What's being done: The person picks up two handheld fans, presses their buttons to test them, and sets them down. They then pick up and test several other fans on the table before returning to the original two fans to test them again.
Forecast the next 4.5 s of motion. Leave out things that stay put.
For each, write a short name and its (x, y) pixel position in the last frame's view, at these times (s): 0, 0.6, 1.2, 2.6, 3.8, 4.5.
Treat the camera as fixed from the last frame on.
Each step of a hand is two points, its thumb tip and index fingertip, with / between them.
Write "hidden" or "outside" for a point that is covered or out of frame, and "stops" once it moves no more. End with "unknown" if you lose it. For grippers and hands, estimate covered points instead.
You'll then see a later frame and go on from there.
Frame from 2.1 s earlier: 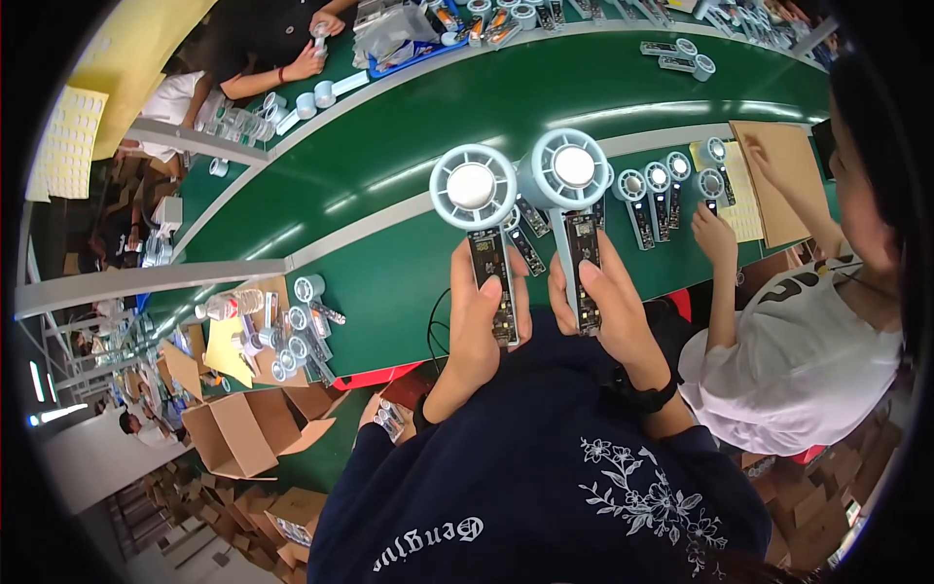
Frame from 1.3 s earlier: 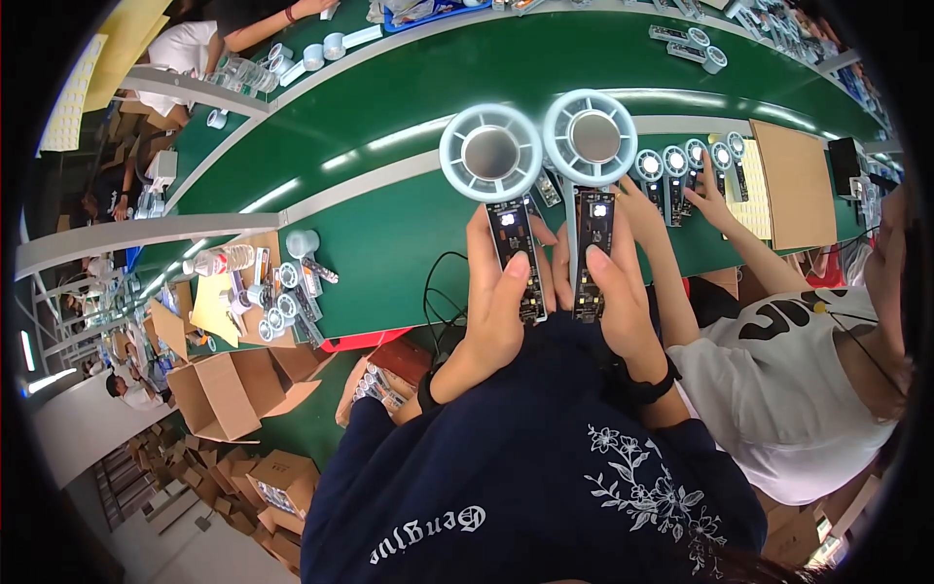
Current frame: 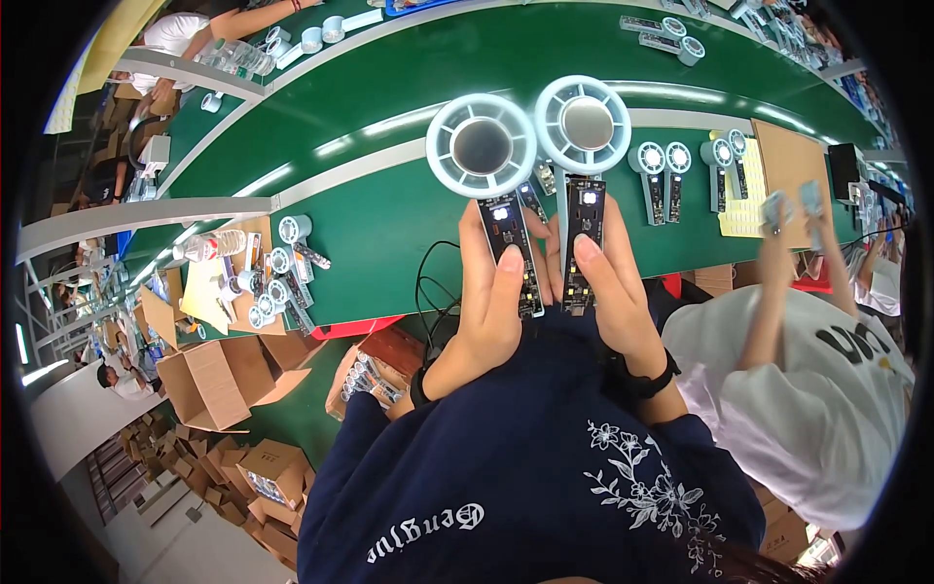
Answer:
light blue handheld fan: (495, 197) (494, 199) (491, 197) (517, 172) (627, 171) (615, 162)
light blue handheld fan: (584, 184) (585, 183) (580, 184) (591, 159) (647, 179) (638, 174)
left hand: (511, 248)/(516, 209) (513, 252)/(506, 196) (511, 249)/(506, 195) (531, 206)/(523, 168) (625, 210)/(616, 204) (594, 237)/(594, 220)
right hand: (580, 242)/(563, 198) (584, 240)/(565, 200) (579, 243)/(562, 189) (593, 203)/(581, 171) (653, 202)/(643, 207) (589, 189)/(571, 190)

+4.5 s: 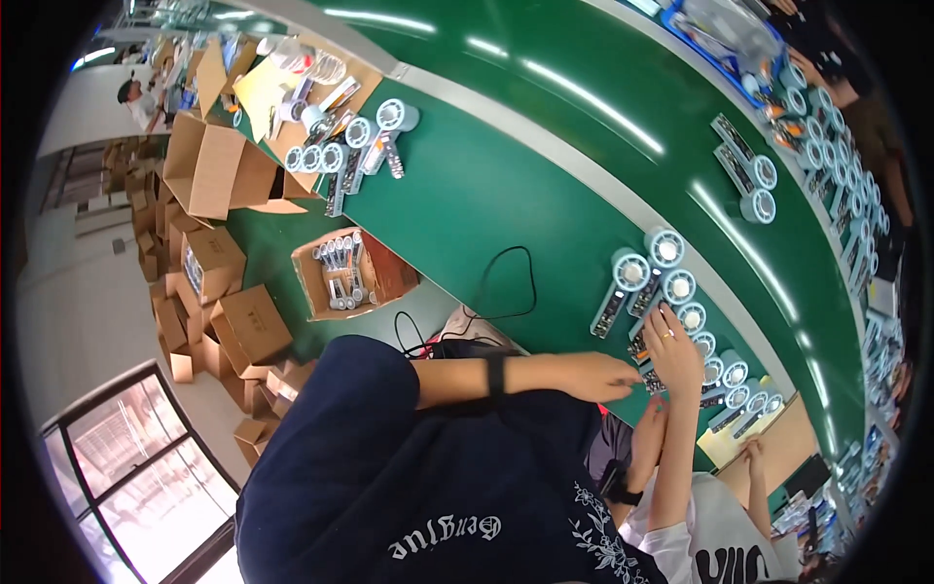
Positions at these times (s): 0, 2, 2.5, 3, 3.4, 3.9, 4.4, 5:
light blue handheld fan: hidden (374, 161) (602, 307) (656, 359) (582, 343) (578, 321) (608, 313) (572, 325)
light blue handheld fan: hidden (420, 119) (703, 392) (712, 431) (660, 398) (646, 375) (663, 372) (636, 382)
left hand: (628, 379)/(640, 363) (375, 190)/(395, 186) (579, 354)/(617, 296) (638, 419)/(678, 332) (556, 414)/(596, 345) (552, 386)/(569, 298) (575, 373)/(600, 289) (554, 389)/(582, 326)
right hand: (662, 345)/(649, 326) (423, 126)/(413, 141) (672, 432)/(675, 383) (673, 463)/(684, 417) (607, 452)/(628, 384) (604, 424)/(617, 349) (612, 414)/(640, 342) (576, 423)/(613, 362)

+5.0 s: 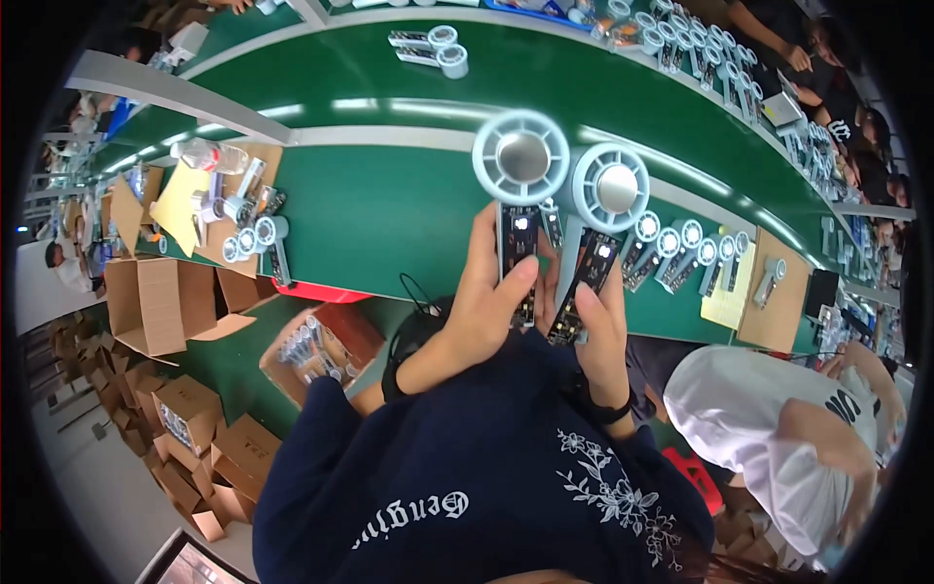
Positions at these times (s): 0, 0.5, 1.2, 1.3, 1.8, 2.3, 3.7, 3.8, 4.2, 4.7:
light blue handheld fan: (520, 207) (515, 200) (515, 215) (513, 216) (498, 216) (544, 221) (594, 227) stops
light blue handheld fan: (598, 229) (596, 227) (596, 243) (597, 248) (586, 249) (633, 255) (620, 234) stops
light blue handheld fan: (271, 244) (271, 244) (271, 244) (271, 244) (271, 244) (271, 244) (271, 244) (271, 244) (271, 244) (321, 225)
left hand: (536, 260)/(530, 212) (528, 248)/(522, 194) (532, 261)/(531, 219) (531, 263)/(532, 221) (512, 252)/(529, 225) (556, 251)/(568, 214) (592, 233)/(590, 233) (598, 236)/(599, 235) (304, 236)/(280, 233) (343, 237)/(323, 229)
right hand: (575, 289)/(573, 232) (580, 279)/(573, 231) (584, 294)/(579, 236) (586, 298)/(581, 240) (588, 287)/(579, 237) (620, 290)/(625, 247) (618, 242)/(605, 241) (622, 243)/(616, 237) (529, 234)/(527, 213) (542, 206)/(553, 195)

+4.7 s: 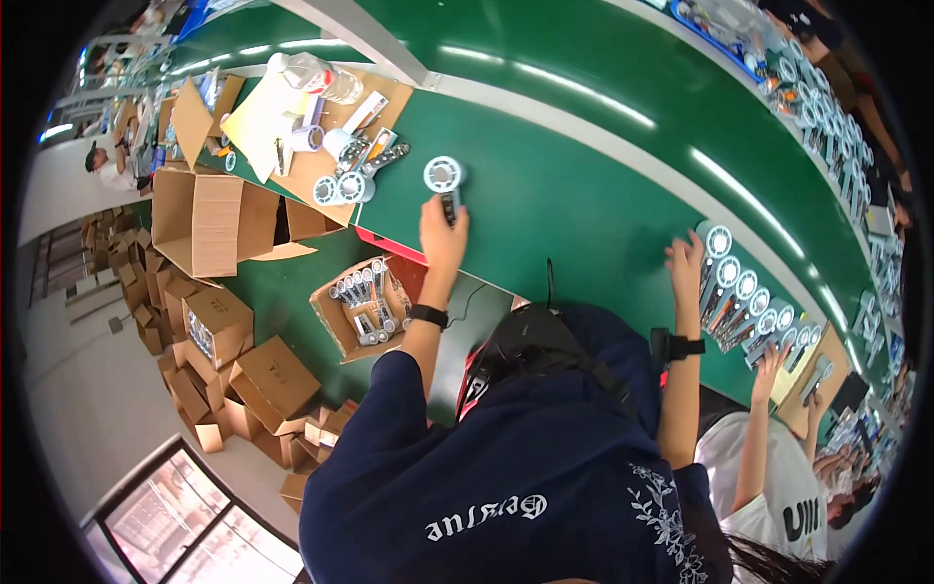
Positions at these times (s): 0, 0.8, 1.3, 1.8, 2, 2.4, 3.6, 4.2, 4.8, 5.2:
light blue handheld fan: (445, 188) (589, 211) (646, 243) (671, 247) (712, 265) (727, 317) (781, 398) (772, 391) stops
light blue handheld fan: (360, 180) (357, 151) (589, 249) (589, 243) (600, 240) (613, 204) (762, 356) (774, 386) stops
left hand: (464, 206)/(443, 191) (374, 174)/(366, 151) (550, 249)/(569, 234) (574, 263)/(567, 236) (586, 254)/(580, 230) (590, 221)/(580, 193) (701, 337)/(701, 275) (708, 371)/(711, 298) stops
right hand: (676, 242)/(685, 232) (597, 238)/(604, 223) (636, 273)/(643, 255) (650, 279)/(653, 258) (684, 289)/(685, 262) (714, 332)/(705, 297) (744, 416)/(756, 369) (737, 409)/(750, 360) stops

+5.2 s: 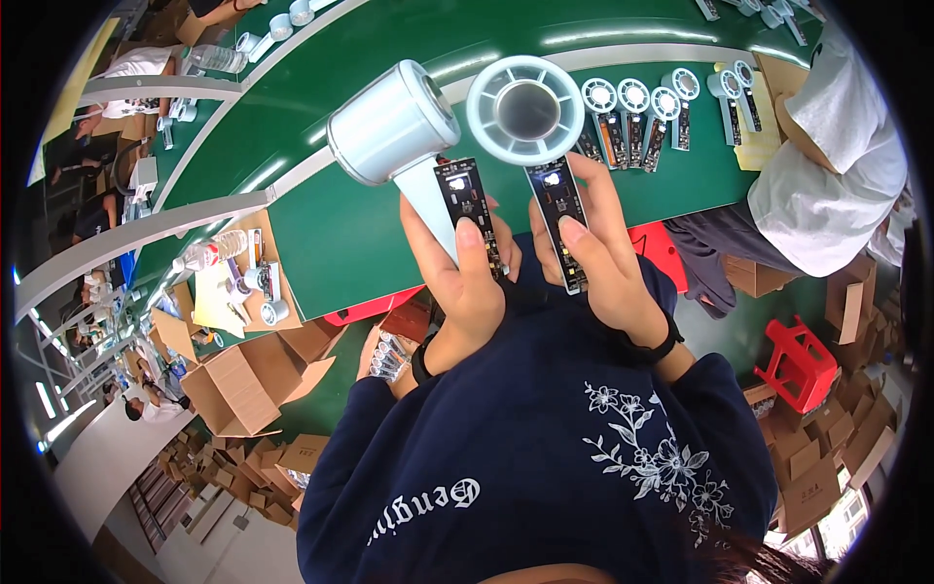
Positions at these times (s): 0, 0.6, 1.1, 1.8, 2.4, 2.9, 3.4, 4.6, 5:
light blue handheld fan: (541, 162) (526, 162) (524, 174) (531, 172) (549, 161) (584, 140) (659, 143) (723, 152) (723, 161)
light blue handheld fan: (419, 165) (412, 177) (413, 188) (421, 170) (434, 143) (484, 126) (600, 91) (703, 105) (704, 113)
left hand: (466, 217)/(418, 166) (468, 226)/(410, 175) (467, 238)/(411, 189) (440, 201)/(438, 173) (451, 175)/(448, 152) (489, 153)/(495, 141) (605, 120)/(603, 114) (710, 122)/(698, 123) (710, 131)/(697, 128)
right hand: (566, 222)/(550, 157) (553, 221)/(533, 155) (555, 235)/(531, 167) (555, 213)/(546, 158) (569, 199)/(563, 151) (603, 169)/(597, 133) (673, 168)/(666, 143) (732, 161)/(723, 151) unknown

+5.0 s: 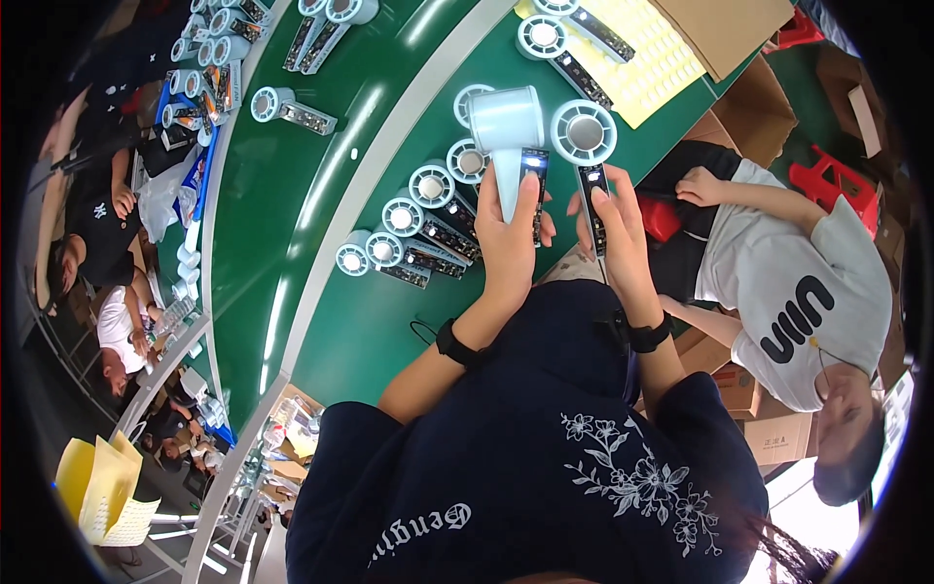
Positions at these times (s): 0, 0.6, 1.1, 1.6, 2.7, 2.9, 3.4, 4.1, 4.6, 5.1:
light blue handheld fan: (589, 167) (601, 176) (605, 161) (588, 138) (583, 116) (583, 116) (583, 116) (583, 116) hidden hidden
light blue handheld fan: (512, 152) (528, 157) (540, 141) (534, 123) (534, 123) (534, 123) (534, 123) (534, 123) hidden hidden
light blue handheld fan: (289, 109) (289, 109) (289, 109) (289, 109) (252, 238) (245, 255) (241, 360) (290, 474) (291, 467) (312, 452)
light blue handheld fan: hidden hidden hidden (331, 19) (395, 23) (366, 37) (324, 269) (339, 431) (332, 454) (354, 448)
left hand: (531, 177)/(524, 164) (542, 173)/(542, 166) (538, 156)/(557, 157) (490, 207)/(535, 211) (285, 248)/(296, 235) (279, 262)/(293, 238) (268, 376)/(267, 337) (317, 490)/(319, 450) (318, 484)/(319, 451) (340, 469)/(337, 434)

